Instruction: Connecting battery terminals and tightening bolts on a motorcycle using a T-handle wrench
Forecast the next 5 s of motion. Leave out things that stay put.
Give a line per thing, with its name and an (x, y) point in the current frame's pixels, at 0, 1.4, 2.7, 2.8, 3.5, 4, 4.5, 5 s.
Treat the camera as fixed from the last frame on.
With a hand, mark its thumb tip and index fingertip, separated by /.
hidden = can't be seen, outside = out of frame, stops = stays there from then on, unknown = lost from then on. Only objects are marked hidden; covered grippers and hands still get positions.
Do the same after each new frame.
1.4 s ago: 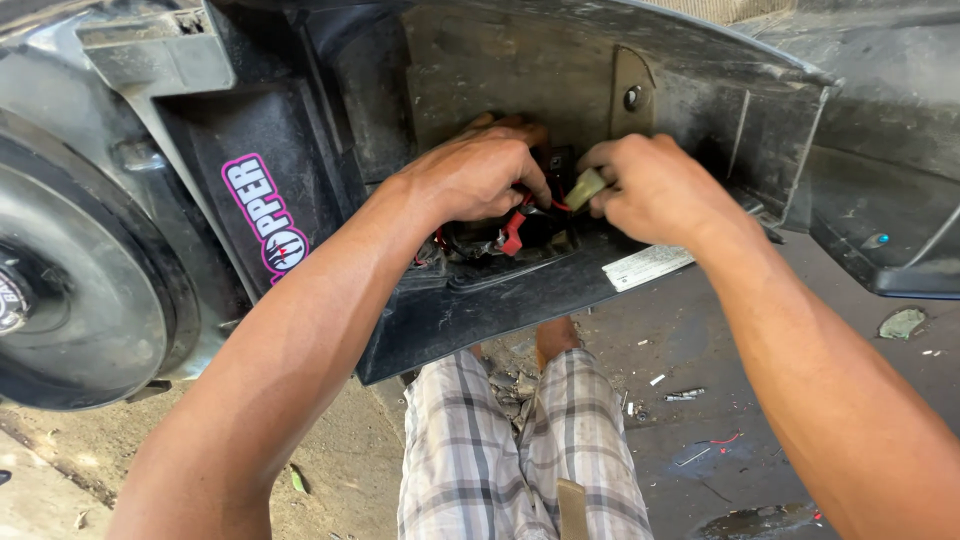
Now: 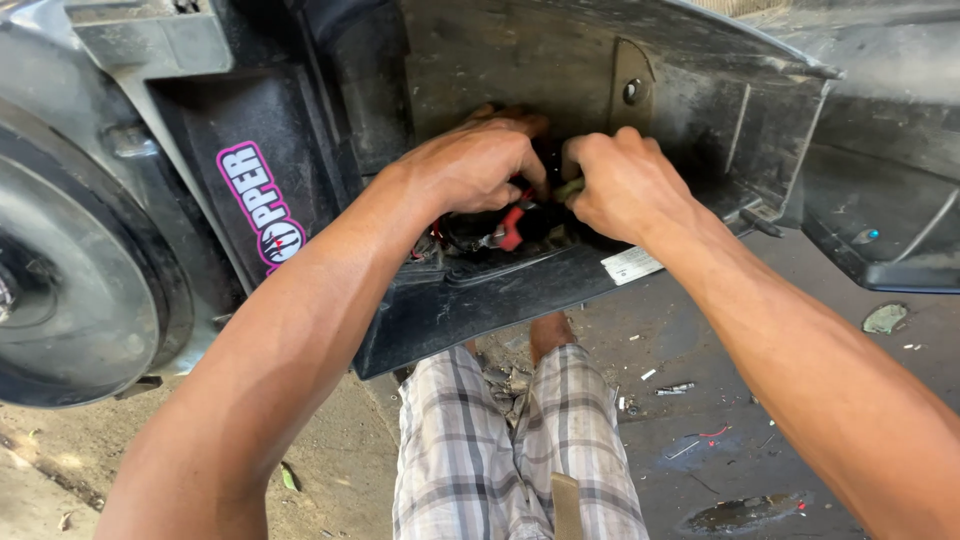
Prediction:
red battery cable with terminal boot: (510, 228) (543, 227) (545, 148) (542, 136) (550, 139) (551, 151) stops
yellowish plastic wire connector: (569, 191) (585, 192) (588, 178) (589, 178) (580, 183) (567, 192) (560, 202) (559, 209)
left hand: (524, 196)/(561, 193) (523, 226)/(558, 189) (548, 168)/(560, 128) (545, 142)/(534, 138) (567, 108)/(562, 101) (589, 122)/(569, 97) (589, 110)/(573, 97) (593, 111)/(564, 103)
right hand: (574, 199)/(571, 179) (593, 200)/(579, 183) (624, 179)/(581, 168) (620, 176)/(579, 166) (582, 182)/(583, 183) (571, 196)/(560, 181) (571, 208)/(565, 197) (567, 212)/(573, 185)

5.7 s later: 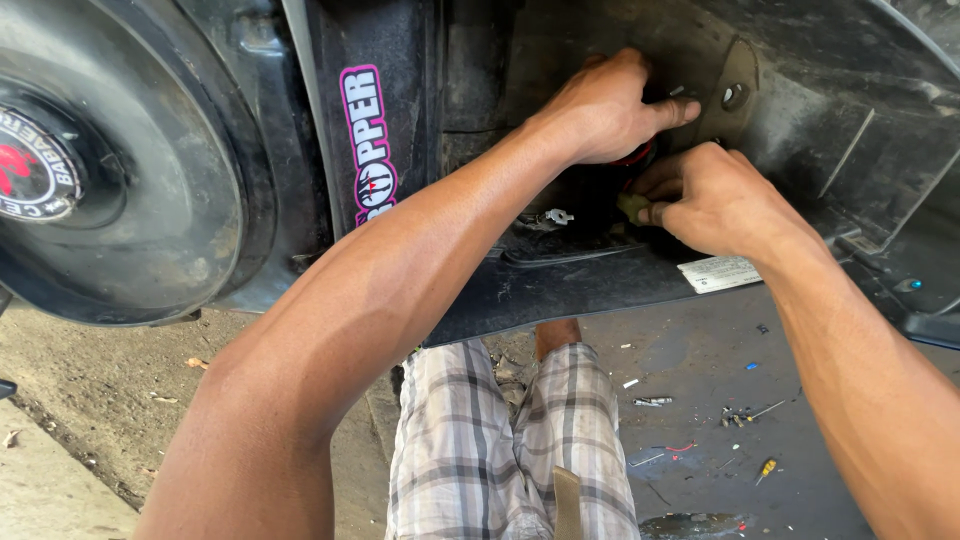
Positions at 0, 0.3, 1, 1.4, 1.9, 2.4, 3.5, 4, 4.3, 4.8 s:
right hand: (652, 214)/(625, 199) (638, 213)/(623, 205) (648, 203)/(647, 189) (645, 202)/(628, 185) (633, 203)/(629, 183) (629, 206)/(641, 199) (640, 208)/(637, 205) (633, 206)/(641, 211) (639, 210)/(647, 227) (647, 202)/(642, 190)

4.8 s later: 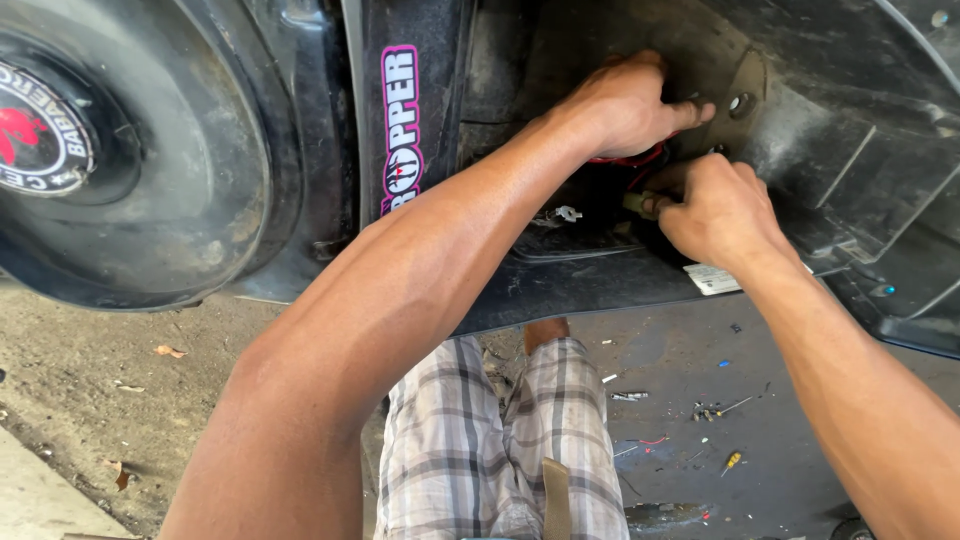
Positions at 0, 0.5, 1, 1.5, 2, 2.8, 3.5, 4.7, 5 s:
yellowish plastic wire connector: (638, 202) (686, 192) (688, 192) (686, 190) (666, 173) (654, 173) (666, 177) (646, 192) (634, 201)
left hand: (715, 111)/(660, 95) (703, 103)/(659, 94) (684, 116)/(647, 148) (684, 114)/(651, 142) (675, 108)/(654, 136) (668, 109)/(652, 134) (672, 107)/(654, 134) (662, 114)/(646, 109) (661, 114)/(649, 107)
right hand: (656, 204)/(649, 193) (713, 196)/(687, 177) (700, 196)/(687, 178) (701, 200)/(673, 191) (655, 152)/(673, 177) (654, 153)/(671, 169) (676, 161)/(672, 174) (652, 195)/(639, 192) (631, 211)/(634, 201)

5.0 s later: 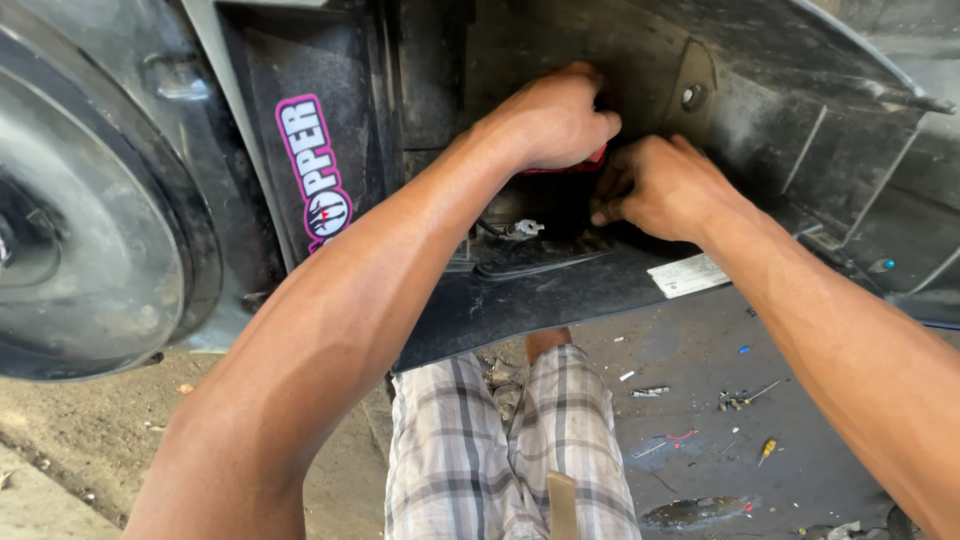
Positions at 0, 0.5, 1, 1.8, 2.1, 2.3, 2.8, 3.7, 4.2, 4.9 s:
red battery cable with terminal boot: (594, 154) (596, 155) (602, 153) (599, 170) (612, 192) (602, 208) (595, 197) (582, 193) stops
left hand: (609, 123)/(601, 114) (612, 118)/(602, 103) (616, 120)/(607, 110) (611, 151)/(597, 134) (633, 219)/(623, 169) (611, 248)/(621, 191) (596, 225)/(605, 189) (601, 191)/(594, 173) (584, 182)/(577, 195) (582, 185)/(577, 198)
right hand: (596, 220)/(599, 210) (605, 213)/(595, 196) (605, 220)/(611, 206) (599, 219)/(644, 197) (635, 203)/(653, 181) (628, 184)/(638, 164) (623, 200)/(633, 174) (645, 194)/(652, 182) (607, 207)/(620, 207) (620, 223)/(618, 225)

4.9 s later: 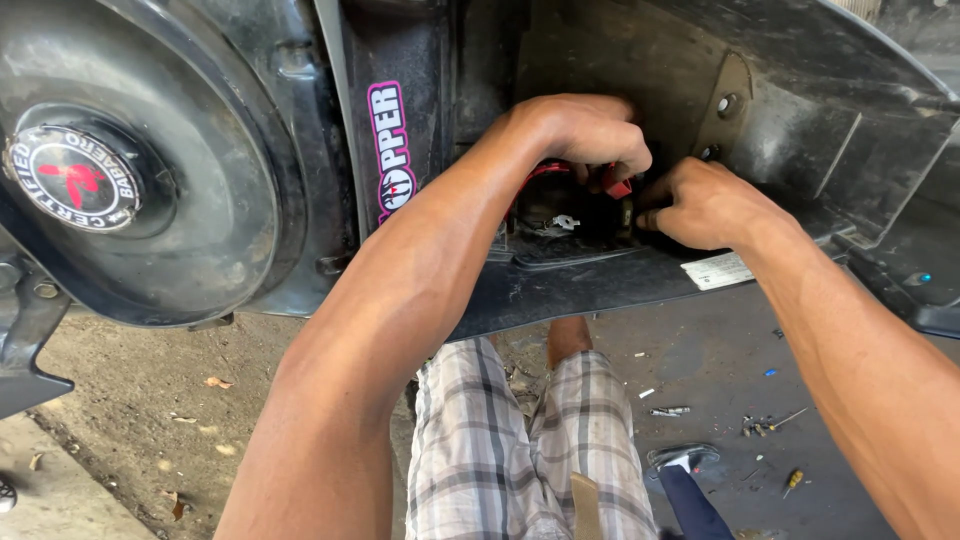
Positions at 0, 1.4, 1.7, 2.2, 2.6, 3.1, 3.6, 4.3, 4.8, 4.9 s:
red battery cable with terminal boot: (618, 187) (621, 185) (623, 183) (619, 185) (629, 187) (633, 206) (605, 224) stops
black plastic underseat storage box: (593, 138) (593, 138) (593, 138) (593, 138) (593, 138) (593, 138) (593, 138) (616, 139) (629, 147) (617, 151)
left hand: (617, 179)/(611, 192) (616, 168)/(609, 184) (615, 170)/(610, 182) (603, 172)/(606, 186) (621, 177)/(622, 177) (658, 203)/(645, 185) (608, 192)/(596, 164) (525, 222)/(505, 233) (448, 173)/(370, 25) (427, 187)/(350, 39)
right hand: (649, 221)/(647, 225) (638, 202)/(637, 214) (638, 211)/(645, 213) (639, 208)/(644, 216) (644, 211)/(663, 197) (662, 198)/(680, 177) (835, 313)/(817, 318) (762, 175)/(790, 157) (888, 220)/(944, 113) (886, 232)/(932, 123)

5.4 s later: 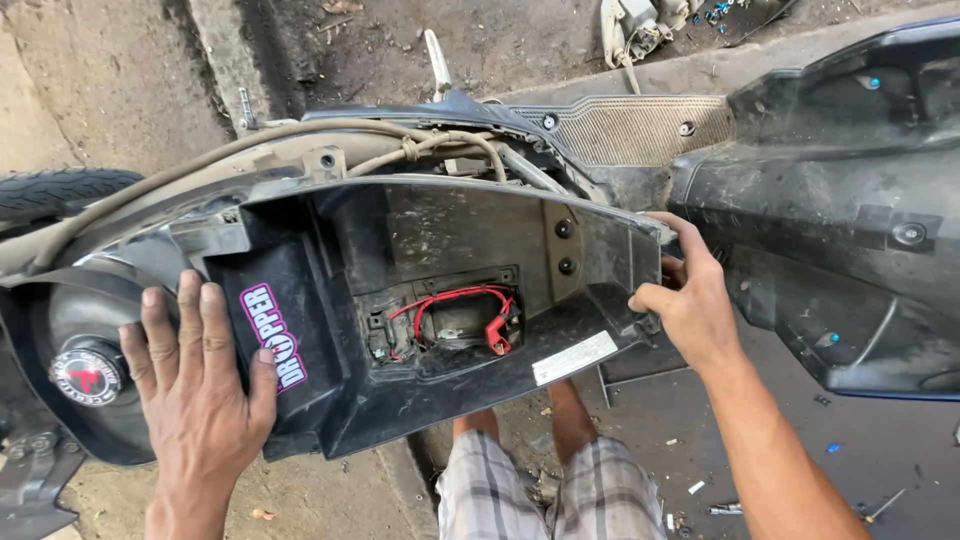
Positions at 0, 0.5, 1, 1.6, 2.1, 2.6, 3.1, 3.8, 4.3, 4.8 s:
black plastic underseat storage box: (447, 288) (440, 287) (442, 287) (424, 291) stops
left hand: (269, 353)/(206, 288) (257, 354)/(214, 286) (239, 338)/(216, 288) (216, 345)/(203, 289) (214, 349)/(196, 292) (215, 349)/(195, 291) (218, 351)/(198, 291) (211, 354)/(186, 295) (211, 354)/(177, 295) (212, 356)/(175, 296)
right hand: (639, 304)/(642, 221) (639, 297)/(645, 224) (638, 297)/(643, 225) (437, 285)/(427, 277) (425, 275)/(415, 261) (445, 242)/(445, 236) (431, 239)/(436, 236) (441, 238)/(447, 232) (390, 276)/(390, 281) (346, 310)/(353, 298)

